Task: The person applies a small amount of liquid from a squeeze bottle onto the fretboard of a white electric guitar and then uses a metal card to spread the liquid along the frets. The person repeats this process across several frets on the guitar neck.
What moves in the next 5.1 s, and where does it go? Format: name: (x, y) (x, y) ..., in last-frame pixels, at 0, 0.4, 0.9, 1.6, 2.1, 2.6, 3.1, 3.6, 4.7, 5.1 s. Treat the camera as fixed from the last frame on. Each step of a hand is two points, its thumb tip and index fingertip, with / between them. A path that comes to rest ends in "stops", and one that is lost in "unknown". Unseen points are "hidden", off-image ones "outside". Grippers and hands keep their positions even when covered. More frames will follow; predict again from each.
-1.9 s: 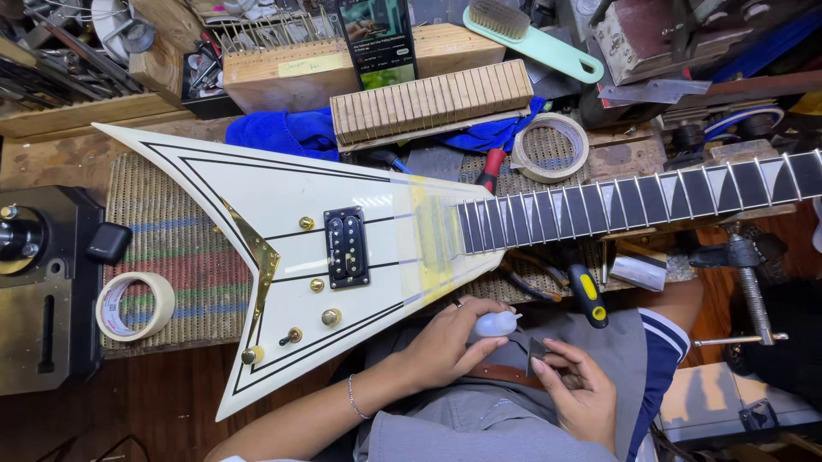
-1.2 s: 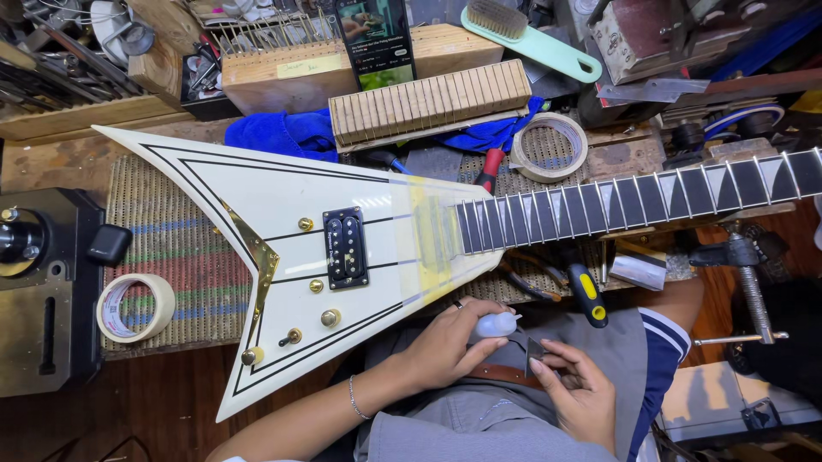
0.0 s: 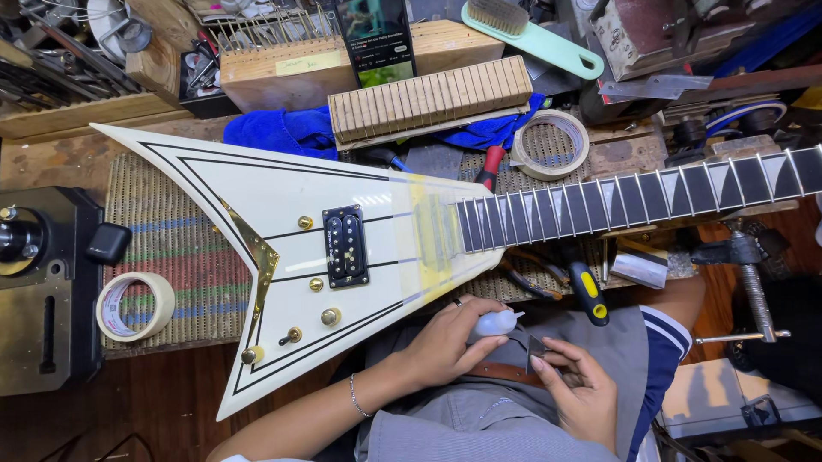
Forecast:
small translucent squeeze bottle: (495, 323) (494, 324) (485, 316) stops
small gray metal card: (537, 353) (542, 348) (543, 333) (538, 327) stops
left hand: (502, 341)/(502, 310) (501, 340)/(503, 310) (490, 335)/(492, 301) (489, 333)/(492, 298) (484, 331)/(492, 295) (483, 332)/(479, 303) (483, 334)/(484, 304) stops
right hand: (535, 362)/(544, 341) (540, 357)/(549, 339) (545, 342)/(552, 325) (540, 337)/(546, 322) stops

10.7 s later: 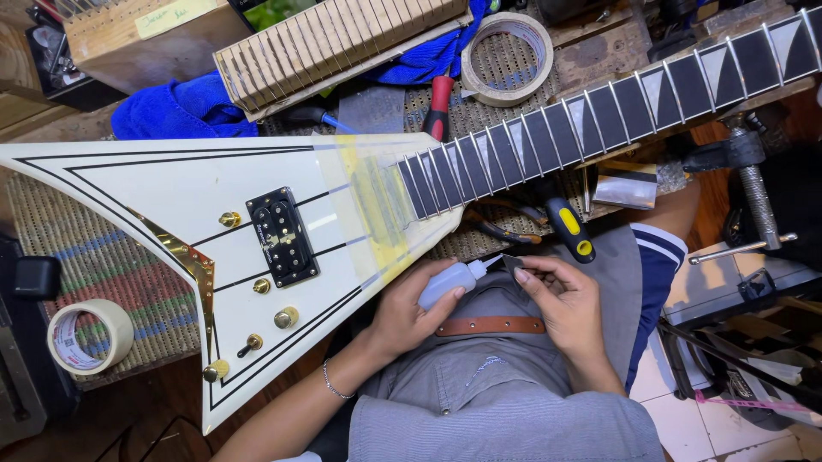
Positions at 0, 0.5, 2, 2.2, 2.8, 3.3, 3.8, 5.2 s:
small gray metal card: (514, 266) (518, 265) (562, 232) (563, 234) (566, 257) (535, 273) stops
left hand: (460, 289)/(455, 262) (458, 291)/(452, 259) (456, 297)/(451, 263) (456, 298)/(451, 264) (469, 297)/(464, 264) (473, 297)/(468, 264) stops
right hand: (518, 273)/(520, 261) (524, 275)/(527, 262) (566, 238)/(576, 226) (572, 238)/(582, 227) (580, 261)/(573, 244) (548, 279)/(543, 265) stops

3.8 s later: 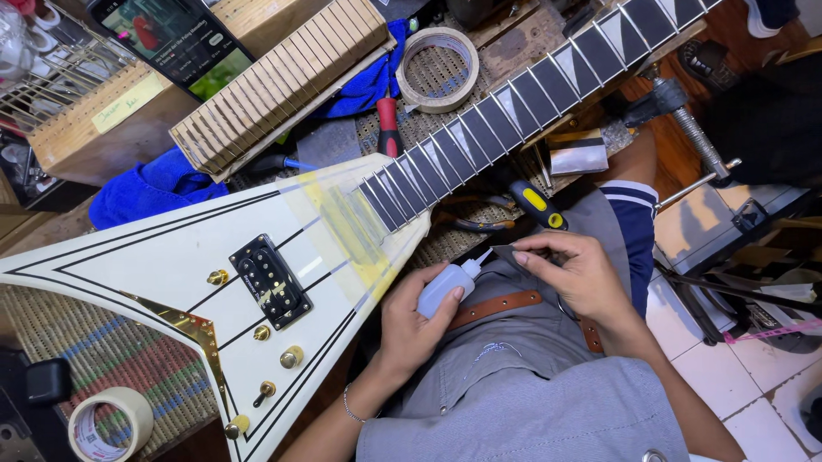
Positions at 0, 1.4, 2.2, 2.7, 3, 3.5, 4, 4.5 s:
small translucent squeeze bottle: (447, 287) (449, 286) (444, 280) (446, 275) (447, 270) (451, 268) (444, 261) (444, 260)
small gray metal card: (506, 254) (506, 254) (529, 233) (529, 213) (526, 198) (524, 193) (540, 202) (537, 206)
left hand: (458, 291)/(446, 265) (461, 290)/(447, 265) (454, 296)/(439, 261) (453, 291)/(441, 260) (452, 283)/(439, 259) (456, 279)/(450, 248) (448, 274)/(442, 243) (450, 270)/(441, 240)
right hand: (518, 255)/(512, 245) (518, 256)/(511, 247) (538, 235)/(539, 218) (538, 220)/(540, 199) (537, 207)/(538, 186) (536, 198)/(535, 178) (550, 201)/(544, 185) (550, 204)/(540, 190)

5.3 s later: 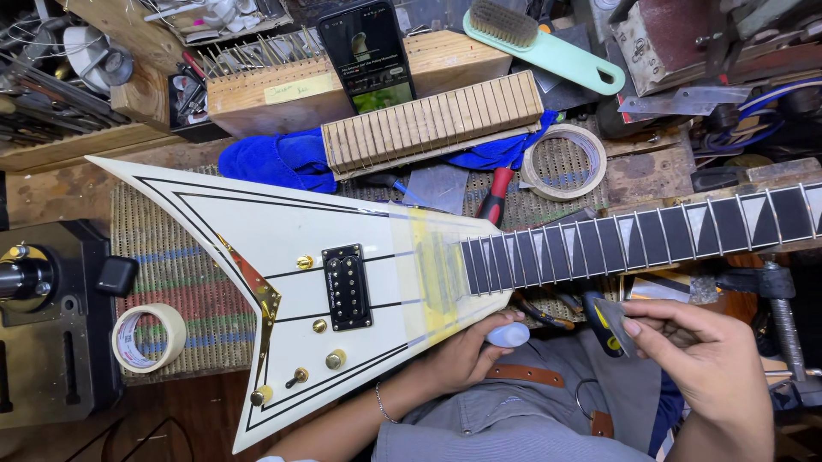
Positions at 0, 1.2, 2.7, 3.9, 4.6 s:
small gray metal card: (615, 325) (672, 246) (642, 241) (636, 233) (638, 240)
right hand: (630, 329)/(625, 308) (683, 265)/(687, 232) (656, 257)/(652, 224) (649, 249)/(646, 218) (651, 261)/(646, 227)

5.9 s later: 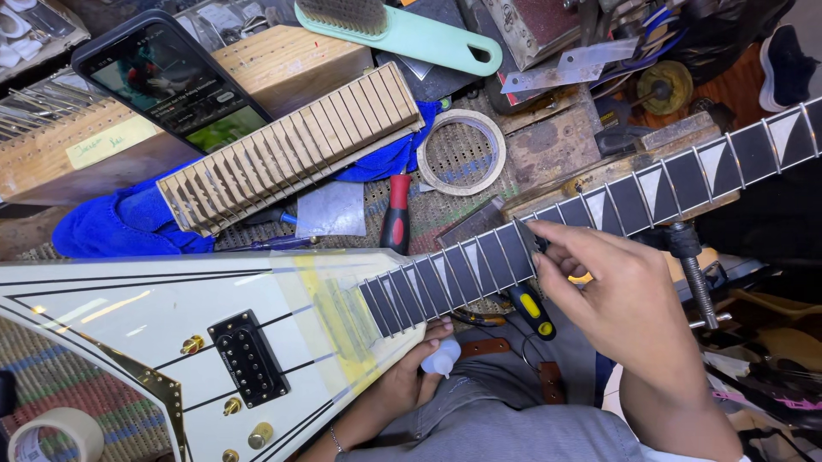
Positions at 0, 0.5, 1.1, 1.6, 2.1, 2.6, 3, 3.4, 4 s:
small gray metal card: (528, 244) (535, 260) (535, 264) (537, 268) (550, 297) (544, 284) (529, 247) (522, 232) (536, 213)
right hand: (541, 262)/(532, 227) (544, 280)/(539, 244) (546, 286)/(538, 250) (547, 290)/(542, 254) (561, 321)/(556, 282) (557, 305)/(551, 271) (541, 265)/(535, 233) (534, 250)/(528, 216) (551, 230)/(545, 192)

